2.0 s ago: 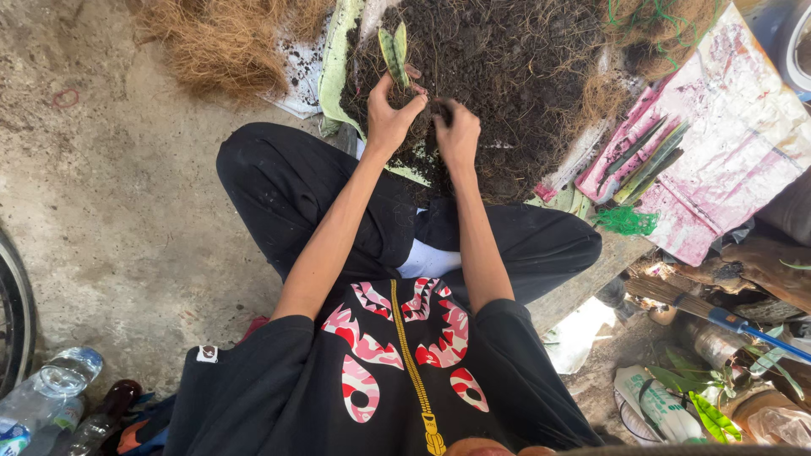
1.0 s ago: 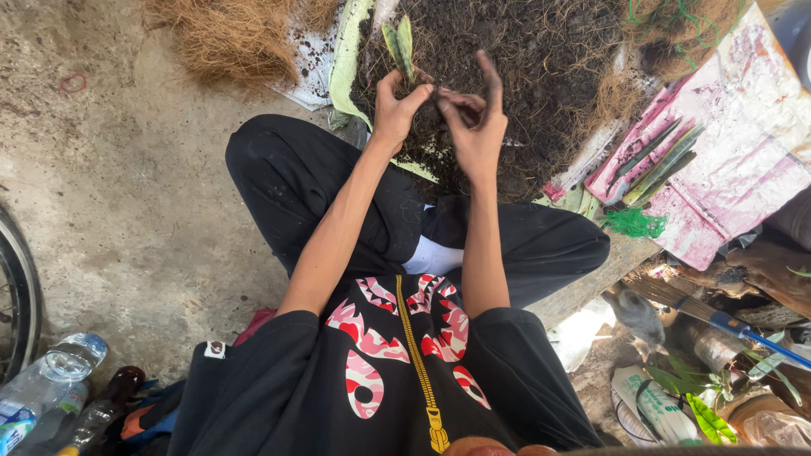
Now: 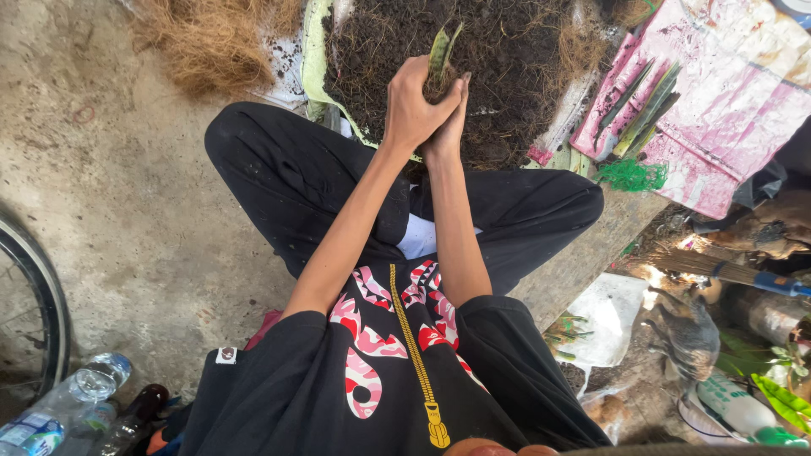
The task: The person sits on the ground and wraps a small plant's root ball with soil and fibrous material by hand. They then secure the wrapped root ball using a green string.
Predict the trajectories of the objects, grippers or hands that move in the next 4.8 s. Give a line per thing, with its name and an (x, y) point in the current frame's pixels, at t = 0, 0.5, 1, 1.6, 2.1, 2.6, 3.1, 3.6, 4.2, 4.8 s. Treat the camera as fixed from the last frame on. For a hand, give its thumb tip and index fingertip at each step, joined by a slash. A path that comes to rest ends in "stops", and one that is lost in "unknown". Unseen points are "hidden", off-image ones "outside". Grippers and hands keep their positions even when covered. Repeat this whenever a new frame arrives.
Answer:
small snake plant with soil root ball: (438, 71) (374, 56) (386, 77) (384, 69) (421, 91) (377, 70) (373, 68) (352, 70) stops
left hand: (460, 80)/(446, 74) (400, 70)/(358, 25) (394, 73)/(394, 56) (406, 81)/(405, 66) (433, 97)/(424, 87) (400, 76)/(393, 59) (393, 71)/(373, 45) (360, 62)/(345, 47) (361, 65)/(339, 49) (361, 64)/(358, 52)
right hand: (465, 89)/(448, 74) (457, 98)/(481, 80) (460, 99)/(460, 90) (439, 82)/(451, 62) (438, 96)/(423, 80) (441, 89)/(447, 80) (419, 102)/(418, 58) (412, 84)/(418, 62) (434, 135)/(419, 118) (407, 117)/(411, 93)

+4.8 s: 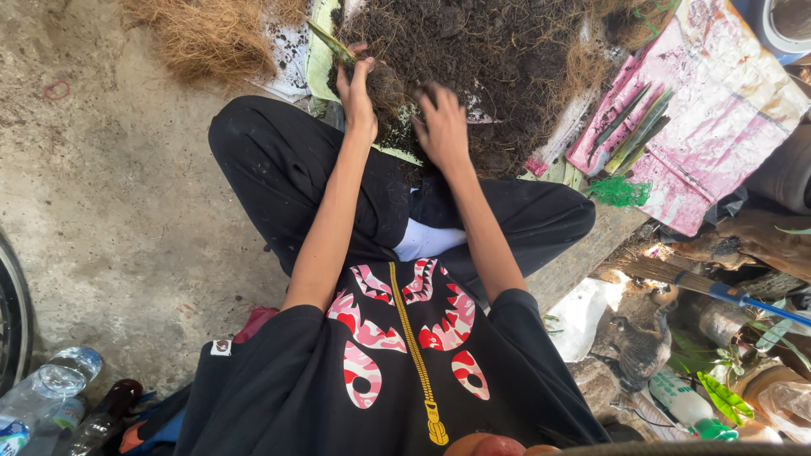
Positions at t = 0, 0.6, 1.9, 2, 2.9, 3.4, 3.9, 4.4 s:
small snake plant with soil root ball: (364, 68) (383, 71) (417, 108) (419, 109) (388, 77) (390, 80) (386, 79) (429, 84)
left hand: (368, 61)/(365, 49) (387, 67)/(372, 59) (448, 91)/(435, 72) (447, 91)/(433, 70) (395, 65)/(394, 59) (396, 64)/(397, 66) (400, 72)/(389, 63) (453, 78)/(446, 69)
right hand: (413, 117)/(418, 92) (446, 140)/(431, 127) (465, 86)/(461, 71) (460, 77)/(461, 58) (482, 115)/(489, 99) (456, 90)/(462, 81) (424, 112)/(438, 86) (492, 75)/(443, 55)

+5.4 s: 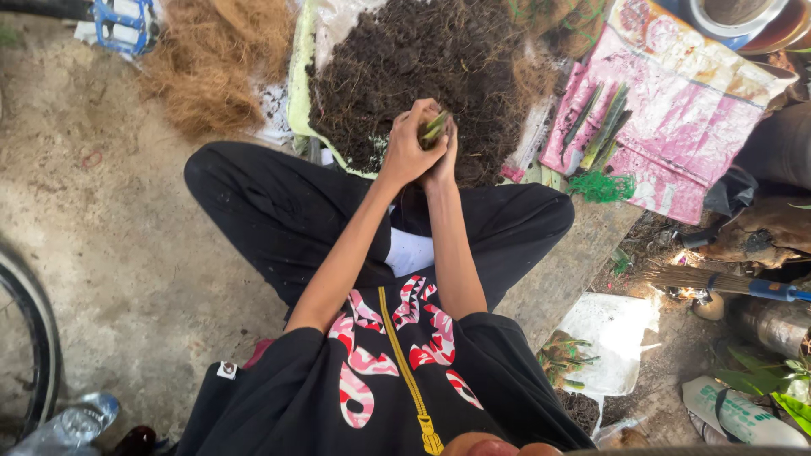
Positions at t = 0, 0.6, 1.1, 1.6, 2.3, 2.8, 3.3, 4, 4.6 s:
small snake plant with soil root ball: (432, 132) (337, 92) (343, 96) (345, 99) (337, 106) (385, 107) (416, 119) (385, 98) (348, 104)
left hand: (447, 138)/(437, 105) (365, 104)/(333, 74) (357, 110)/(332, 95) (348, 104)/(333, 95) (344, 105)/(333, 98) (403, 119)/(380, 98) (434, 119)/(419, 116) (410, 109)/(396, 100) (361, 109)/(346, 100)
right hand: (454, 123)/(434, 110) (384, 157)/(390, 126) (415, 166)/(405, 144) (432, 144)/(433, 133) (353, 131)/(351, 105) (412, 102)/(395, 91) (452, 113)/(441, 99) (435, 121)/(404, 106) (384, 111)/(426, 76)

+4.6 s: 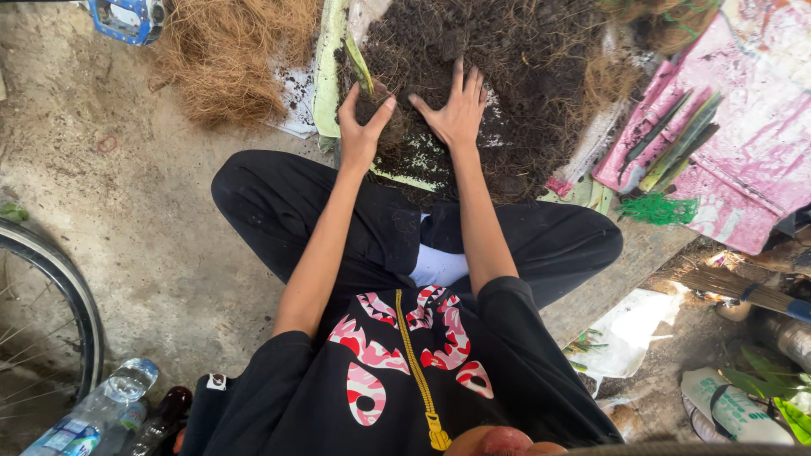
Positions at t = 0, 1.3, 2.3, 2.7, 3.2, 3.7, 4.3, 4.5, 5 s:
small snake plant with soil root ball: (373, 96) (371, 89) (400, 111) (406, 106) (476, 130) (451, 121) (399, 98) (366, 111) (376, 130)
left hand: (388, 106)/(369, 87) (392, 94)/(365, 77) (391, 95)/(414, 107) (417, 109)/(413, 95) (493, 141)/(482, 101) (476, 134)/(461, 106) (424, 119)/(392, 78) (374, 117)/(360, 94) (376, 128)/(371, 116)
right hand: (412, 100)/(464, 60) (491, 75)/(492, 64) (455, 126)/(457, 109) (429, 146)/(456, 104) (495, 110)/(461, 85) (497, 120)/(457, 99) (470, 124)/(444, 87) (410, 136)/(412, 118) (436, 183)/(424, 170)

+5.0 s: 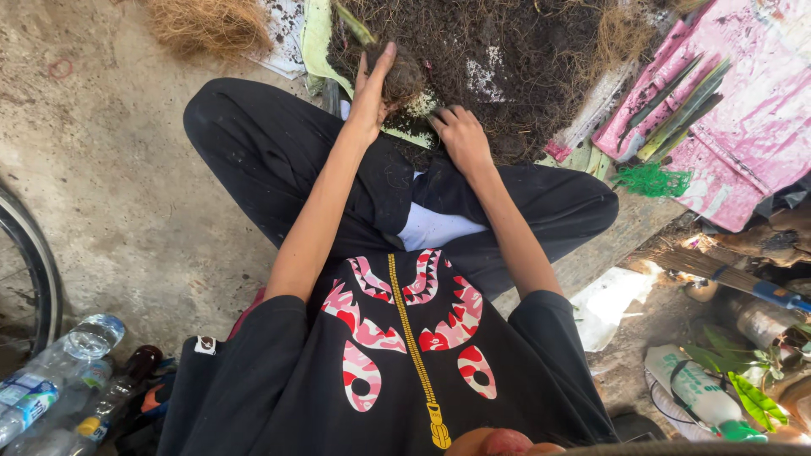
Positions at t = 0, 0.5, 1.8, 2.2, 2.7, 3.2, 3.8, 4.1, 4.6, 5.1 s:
small snake plant with soil root ball: (385, 61) (393, 64) (419, 68) (441, 105) (377, 24) outside (401, 5) outside (421, 8) (411, 7)
left hand: (388, 55)/(379, 45) (386, 44)/(399, 46) (441, 78)/(420, 50) (461, 92)/(462, 80) outside outside outside outside outside outside
right hand: (443, 129)/(431, 114) (472, 77)/(474, 56) (494, 51)/(442, 43) (489, 59)/(479, 42) (462, 62)/(488, 34) (439, 55)/(459, 31) (495, 41)/(523, 4) (443, 92)/(452, 53) (487, 96)/(489, 87) (417, 110)/(411, 78)

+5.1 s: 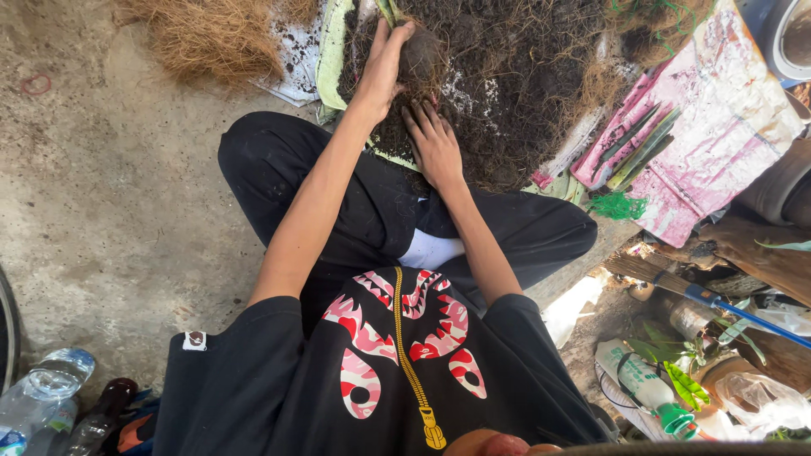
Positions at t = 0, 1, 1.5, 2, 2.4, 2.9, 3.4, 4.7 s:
small snake plant with soil root ball: (412, 44) (410, 54) (439, 59) (495, 118) (507, 129) (490, 123) (431, 62) (402, 52)
left hand: (410, 32)/(380, 14) (403, 41)/(415, 48) (453, 71)/(434, 39) (541, 120)/(531, 98) (534, 156)/(533, 116) (504, 167)/(495, 108) (443, 94)/(426, 54) (413, 67)/(404, 45)
right hand: (411, 139)/(407, 109) (399, 112)/(414, 70) (507, 72)/(459, 40) (533, 106)/(498, 87) (527, 114)/(503, 89) (510, 129)/(480, 100) (493, 110)/(517, 91) (462, 79)/(468, 62)

